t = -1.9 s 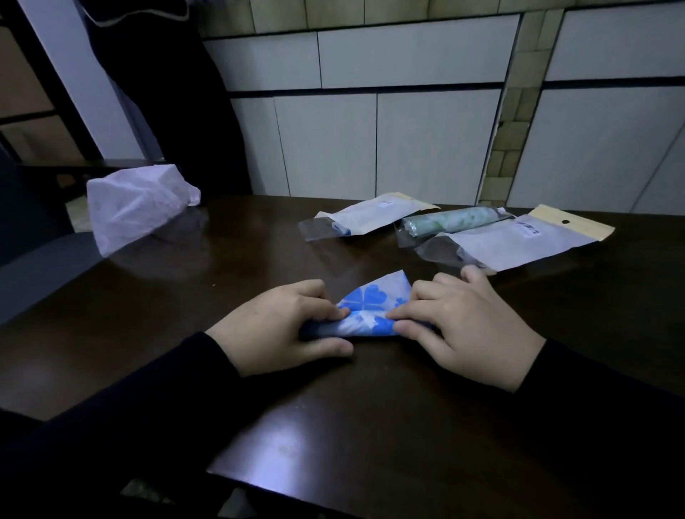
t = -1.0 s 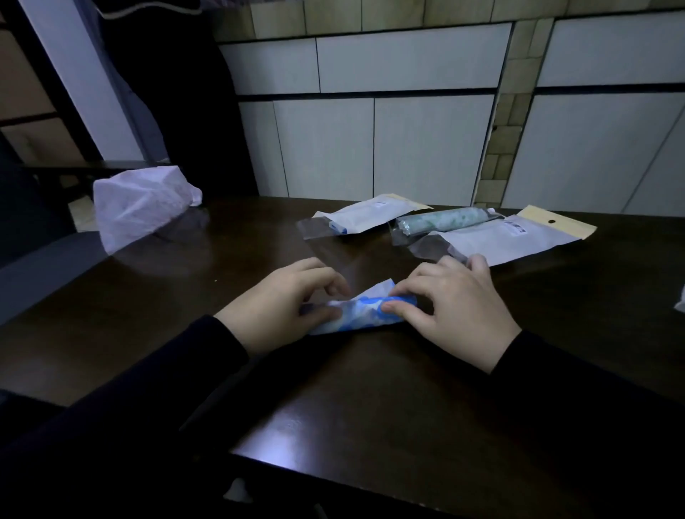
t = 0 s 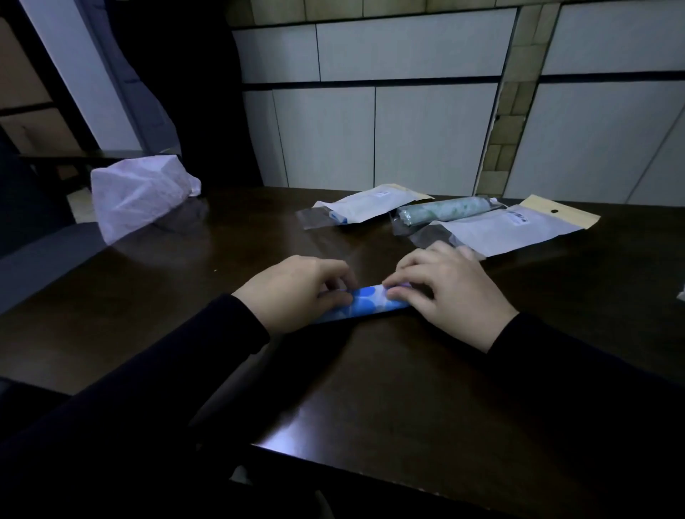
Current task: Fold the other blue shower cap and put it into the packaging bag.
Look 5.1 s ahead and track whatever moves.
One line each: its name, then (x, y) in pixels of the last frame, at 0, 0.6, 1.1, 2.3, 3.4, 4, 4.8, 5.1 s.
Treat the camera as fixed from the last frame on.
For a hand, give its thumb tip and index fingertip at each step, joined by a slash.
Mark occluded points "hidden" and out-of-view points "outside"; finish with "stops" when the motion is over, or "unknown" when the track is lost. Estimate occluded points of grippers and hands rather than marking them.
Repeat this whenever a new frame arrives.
blue floral shower cap: (364, 302) (373, 300) (438, 291) (485, 296) (390, 283) (418, 322) (404, 334) (416, 334)
clear packaging bag with white strip: hidden hidden outside outside (575, 336) (544, 327) (542, 333) (525, 338)
left hand: (352, 295)/(356, 288) (377, 308)/(371, 285) (451, 300)/(452, 286) (515, 275)/(512, 253) (413, 273)/(415, 257) (448, 303)/(454, 294) (430, 319)/(438, 316) (427, 321)/(441, 319)
right hand: (383, 287)/(379, 283) (386, 309)/(384, 291) (498, 284)/(491, 256) (642, 305)/outside (511, 280)/(509, 278) (483, 346)/(461, 319) (473, 328)/(449, 312) (470, 344)/(445, 301)

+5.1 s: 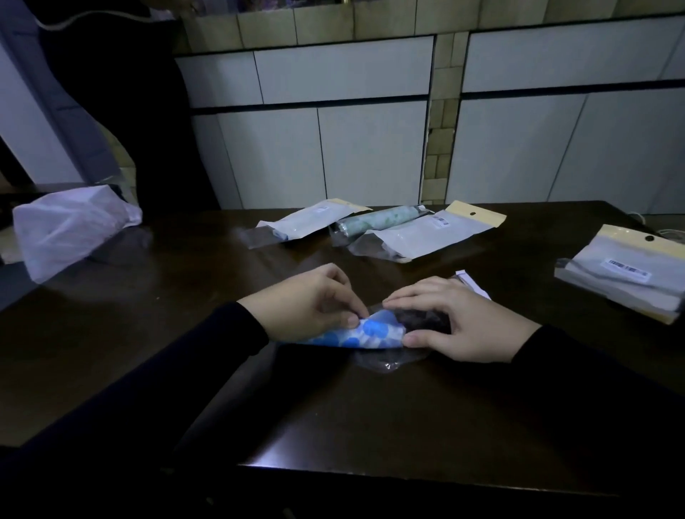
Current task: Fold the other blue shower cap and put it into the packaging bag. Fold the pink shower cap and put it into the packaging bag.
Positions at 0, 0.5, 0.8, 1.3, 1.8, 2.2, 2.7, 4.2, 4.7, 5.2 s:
blue floral shower cap: (351, 335) (355, 308) (384, 309) (416, 310) (422, 304) (440, 279) (439, 254) hidden hidden (447, 245)
clear packaging bag with white strip: (423, 324) (425, 310) (429, 309) (434, 311) (432, 307) (448, 283) (444, 259) hidden hidden (452, 249)
pink shower cap: (71, 227) (71, 227) (71, 227) (71, 227) (71, 227) (71, 227) (71, 227) (41, 202) (36, 195) (221, 270)
left hand: (359, 322)/(371, 319) (316, 304)/(302, 303) (342, 305)/(332, 318) (375, 316)/(375, 307) (336, 284)/(342, 280) (330, 296)/(316, 275) (325, 293)/(315, 272) (49, 235)/(51, 221) (52, 150)/(38, 154) (176, 191)/(172, 205)
right hand: (397, 337)/(375, 302) (394, 313)/(390, 285) (394, 312)/(389, 277) (390, 314)/(386, 278) (393, 302)/(396, 269) (427, 283)/(417, 259) (428, 257)/(415, 234) (114, 232)/(99, 217) (143, 172)/(147, 182) (281, 192)/(286, 216)

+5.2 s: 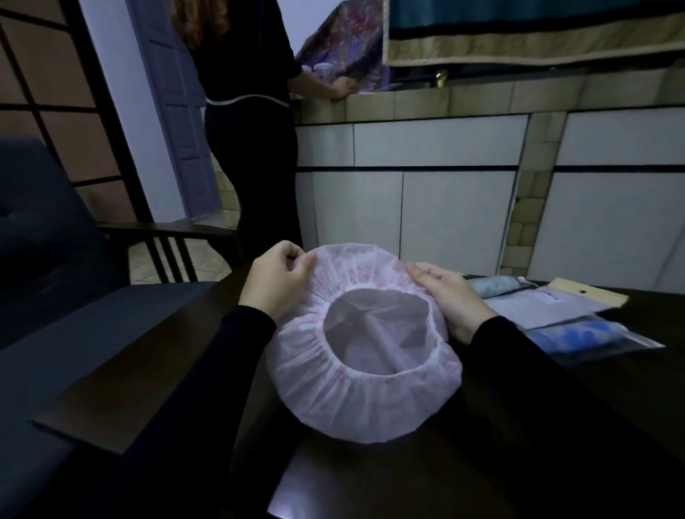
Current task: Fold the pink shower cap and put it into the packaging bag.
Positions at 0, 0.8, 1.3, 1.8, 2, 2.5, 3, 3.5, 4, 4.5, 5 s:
pink shower cap: (366, 340) (419, 395) (417, 379) (415, 394) (409, 406) (430, 454) (425, 446) (419, 443) (432, 456) (441, 451) (410, 387)
left hand: (311, 253)/(306, 264) (386, 274)/(373, 292) (359, 272)/(353, 282) (370, 264)/(365, 281) (326, 290)/(328, 303) (434, 432)/(389, 339) (424, 384)/(385, 324) (415, 394)/(388, 336) (400, 456)/(400, 386) (371, 459)/(362, 439) (351, 365)/(333, 378)
right hand: (403, 263)/(399, 283) (417, 285)/(422, 299) (450, 299)/(446, 310) (446, 316)/(465, 338) (466, 316)/(486, 345) (419, 384)/(426, 359) (414, 358)/(419, 333) (412, 358)/(407, 329) (449, 467)/(420, 403) (483, 463)/(476, 465) (470, 381)/(470, 382)

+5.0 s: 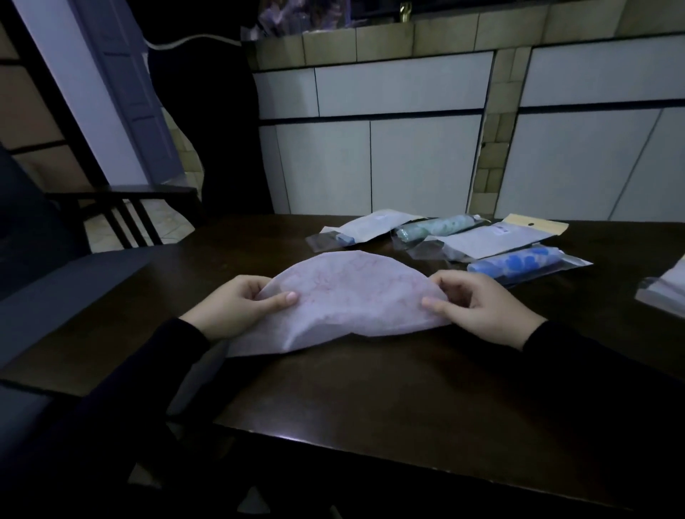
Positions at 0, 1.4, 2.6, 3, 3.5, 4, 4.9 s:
pink shower cap: (348, 299) (355, 309) (343, 317) (336, 326) (344, 330) (358, 326) (350, 319)
left hand: (306, 296)/(294, 313) (339, 269)/(334, 276) (335, 330)/(327, 286) (304, 333)/(315, 307) (338, 333)/(343, 305) (353, 362)/(347, 353) (365, 382)/(358, 368)
right hand: (416, 302)/(418, 304) (384, 273)/(383, 259) (355, 311)/(344, 281) (373, 321)/(356, 289) (364, 317)/(369, 307) (384, 355)/(375, 349) (411, 372)/(404, 363)

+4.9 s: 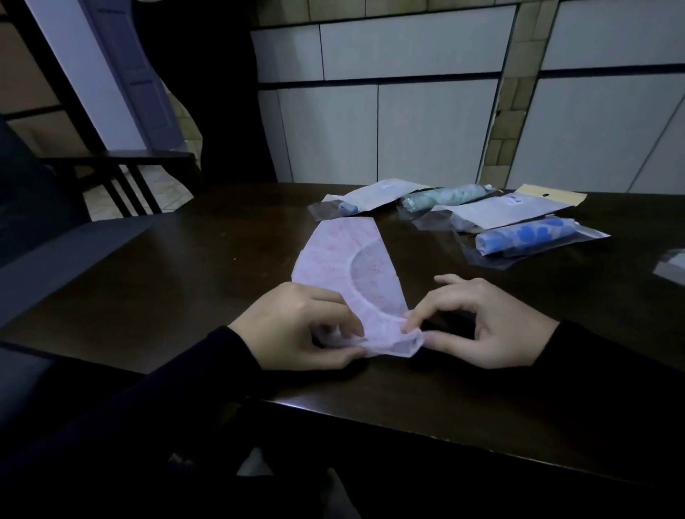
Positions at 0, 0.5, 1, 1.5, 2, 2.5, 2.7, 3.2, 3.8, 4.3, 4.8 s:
pink shower cap: (351, 286) (354, 282) (351, 281) (351, 275) (351, 272) (350, 267) (350, 267) (349, 265) (361, 266) (357, 263) (359, 271)
left hand: (366, 350)/(359, 336) (365, 335)/(351, 343) (354, 325)/(367, 318) (344, 334)/(333, 330) (350, 304)/(345, 311) (343, 293)/(338, 294) (345, 296)/(342, 297) (325, 303)/(324, 308) (339, 287)/(341, 282) (338, 293)/(337, 294) (335, 287)/(335, 280)
right hand: (414, 340)/(406, 332) (406, 312)/(411, 323) (388, 308)/(408, 296) (394, 317)/(387, 314) (387, 289)/(393, 302) (378, 290)/(372, 292) (373, 300)/(367, 300) (380, 296)/(377, 302) (383, 287)/(373, 285) (381, 288)/(382, 287) (384, 274)/(380, 270)

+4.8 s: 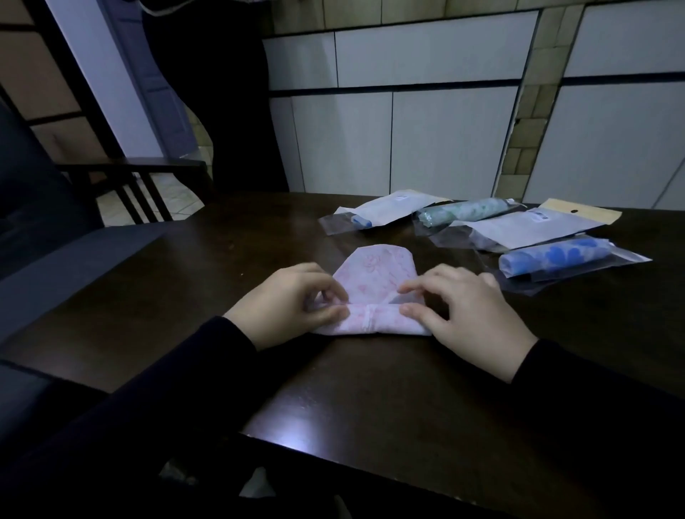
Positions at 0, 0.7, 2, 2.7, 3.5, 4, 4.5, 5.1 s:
pink shower cap: (372, 294) (374, 292) (383, 318) (390, 311) (386, 323) (393, 313) (423, 302) (581, 274)
left hand: (347, 310)/(346, 303) (347, 314)/(344, 319) (351, 315)/(350, 319) (381, 331)/(368, 311) (377, 314)/(379, 311) (397, 339)/(380, 308) (418, 313)/(411, 301) (573, 282)/(558, 263)
right hand: (400, 298)/(395, 293) (401, 309)/(393, 307) (403, 314)/(402, 322) (402, 325)/(398, 308) (413, 306)/(408, 299) (408, 309)/(400, 295) (443, 304)/(430, 281) outside

